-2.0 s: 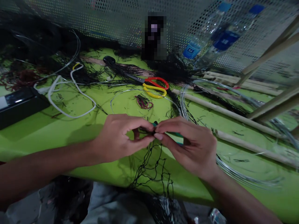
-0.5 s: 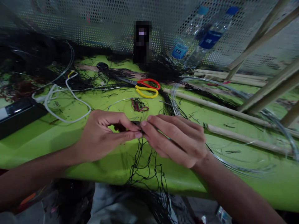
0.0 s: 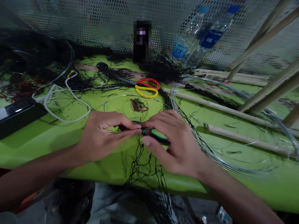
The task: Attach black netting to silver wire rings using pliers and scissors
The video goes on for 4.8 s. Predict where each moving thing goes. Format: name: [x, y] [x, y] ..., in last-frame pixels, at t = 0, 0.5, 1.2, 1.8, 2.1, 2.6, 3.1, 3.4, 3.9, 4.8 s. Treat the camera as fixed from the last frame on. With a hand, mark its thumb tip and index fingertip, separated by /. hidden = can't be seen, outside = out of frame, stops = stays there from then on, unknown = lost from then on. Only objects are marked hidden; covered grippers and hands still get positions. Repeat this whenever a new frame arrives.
silver wire ring: [133, 113] [133, 113] [132, 115] [133, 114] [131, 114] [130, 115] [130, 114] [131, 114] [130, 117] [127, 116]
left hand: [141, 134]/[138, 133] [145, 131]/[143, 132] [144, 131]/[140, 130] [142, 133]/[139, 137] [142, 134]/[140, 142] [137, 133]/[137, 134] [140, 137]/[139, 139] [139, 131]/[138, 133] [140, 135]/[138, 131] [135, 123]/[133, 129]
right hand: [142, 135]/[141, 133] [148, 130]/[143, 134] [147, 135]/[140, 137] [141, 129]/[144, 134] [143, 125]/[145, 137] [144, 134]/[140, 132] [144, 132]/[140, 134] [143, 132]/[141, 133] [144, 137]/[141, 134] [142, 132]/[137, 128]

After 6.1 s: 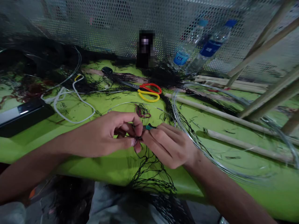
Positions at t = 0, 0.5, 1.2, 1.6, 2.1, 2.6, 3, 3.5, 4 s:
black netting piece: [152, 180] [152, 182] [150, 182] [149, 182] [148, 180] [145, 180] [144, 177] [144, 178] [145, 181]
left hand: [140, 139]/[139, 138] [145, 143]/[141, 136] [141, 145]/[129, 154] [138, 152]/[132, 153] [142, 145]/[131, 150] [131, 142]/[141, 139] [142, 141]/[139, 138] [145, 141]/[142, 141] [140, 140]/[145, 139]

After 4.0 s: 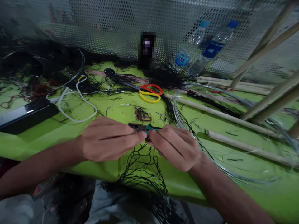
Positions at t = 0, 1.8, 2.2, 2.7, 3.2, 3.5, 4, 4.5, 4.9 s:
green-handled pliers: [150, 129] [222, 139] [175, 129] [173, 130] [177, 131] [177, 131] [168, 130] [167, 133] [166, 134]
silver wire ring: [137, 121] [125, 109] [126, 111] [128, 113] [129, 115] [131, 116] [125, 111] stops
black netting piece: [143, 179] [134, 167] [134, 161] [133, 161] [134, 166] [134, 167] [134, 163] [133, 153] [134, 155]
left hand: [140, 139]/[144, 138] [133, 125]/[134, 123] [134, 126]/[134, 125] [134, 129]/[134, 127] [131, 131]/[134, 130] [132, 131]/[134, 131] [132, 125]/[129, 129] [134, 124]/[125, 135] [134, 125]/[129, 132]
right hand: [150, 137]/[146, 135] [205, 140]/[206, 106] [181, 127]/[184, 105] [176, 128]/[183, 105] [185, 121]/[181, 106] [182, 123]/[177, 111] [180, 127]/[172, 113] [177, 129]/[170, 115] [180, 135]/[167, 120]

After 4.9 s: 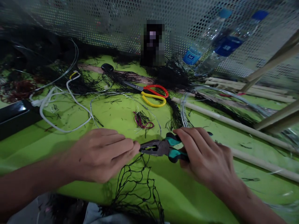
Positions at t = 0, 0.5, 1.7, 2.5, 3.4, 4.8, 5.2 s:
green-handled pliers: [172, 147] [172, 148] [178, 144] [198, 160] [204, 158] [187, 138] [183, 139]
silver wire ring: [126, 121] [124, 120] [131, 120] [134, 121] [134, 122] [149, 107] [152, 113]
black netting piece: [137, 193] [138, 191] [140, 194] [139, 195] [139, 193] [146, 199] [146, 199]
left hand: [137, 145]/[129, 153] [133, 151]/[135, 154] [139, 146]/[128, 147] [139, 145]/[134, 142] [139, 145]/[136, 141] [124, 128]/[130, 126] [129, 132]/[127, 130]
right hand: [189, 149]/[175, 131] [191, 151]/[175, 129] [194, 150]/[180, 128] [194, 163]/[184, 143] [187, 172]/[180, 147] [186, 149]/[171, 142] [181, 148]/[167, 141]

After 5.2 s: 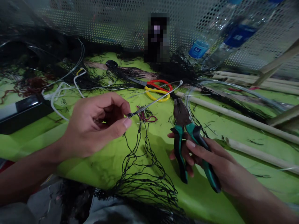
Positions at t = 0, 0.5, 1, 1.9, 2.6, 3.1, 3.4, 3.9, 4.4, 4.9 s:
green-handled pliers: [186, 131] [187, 129] [191, 138] hidden hidden [289, 135] [255, 132] [288, 126] [238, 120] [214, 123]
silver wire ring: [153, 101] [153, 105] [152, 115] [136, 136] hidden [167, 196] [165, 187] [167, 198] [167, 208] [172, 204]
black netting piece: [146, 179] [145, 178] [141, 184] [165, 210] outside [184, 219] [177, 201] [174, 204] [173, 211] [174, 208]
left hand: [131, 120]/[130, 118] [129, 116]/[130, 120] [130, 120]/[123, 121] [187, 118]/[197, 93] [210, 132]/[204, 122] [172, 133]/[179, 133] [168, 132]/[167, 131] [163, 136]/[170, 136] [165, 142]/[168, 143] [167, 143]/[162, 144]
right hand: [183, 139]/[170, 134] [185, 142]/[172, 138] [190, 156]/[184, 165] unknown

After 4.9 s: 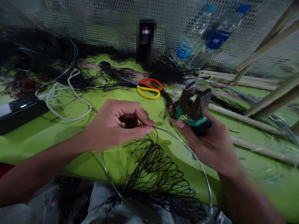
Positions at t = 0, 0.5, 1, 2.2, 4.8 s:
green-handled pliers: [193, 112] [195, 123] [200, 123] [209, 120] hidden
silver wire ring: [157, 175] [157, 174] [157, 172] [161, 169] [150, 212]
black netting piece: [158, 179] [156, 178] [154, 176] [156, 172] [145, 191]
left hand: [154, 129]/[149, 130] [152, 129]/[147, 128] [153, 132]/[157, 130] [163, 135]/[152, 128] [162, 153]/[154, 144]
right hand: [173, 121]/[172, 106] [178, 134]/[166, 129] [171, 140]/[170, 132] [173, 136]/[173, 128] unknown

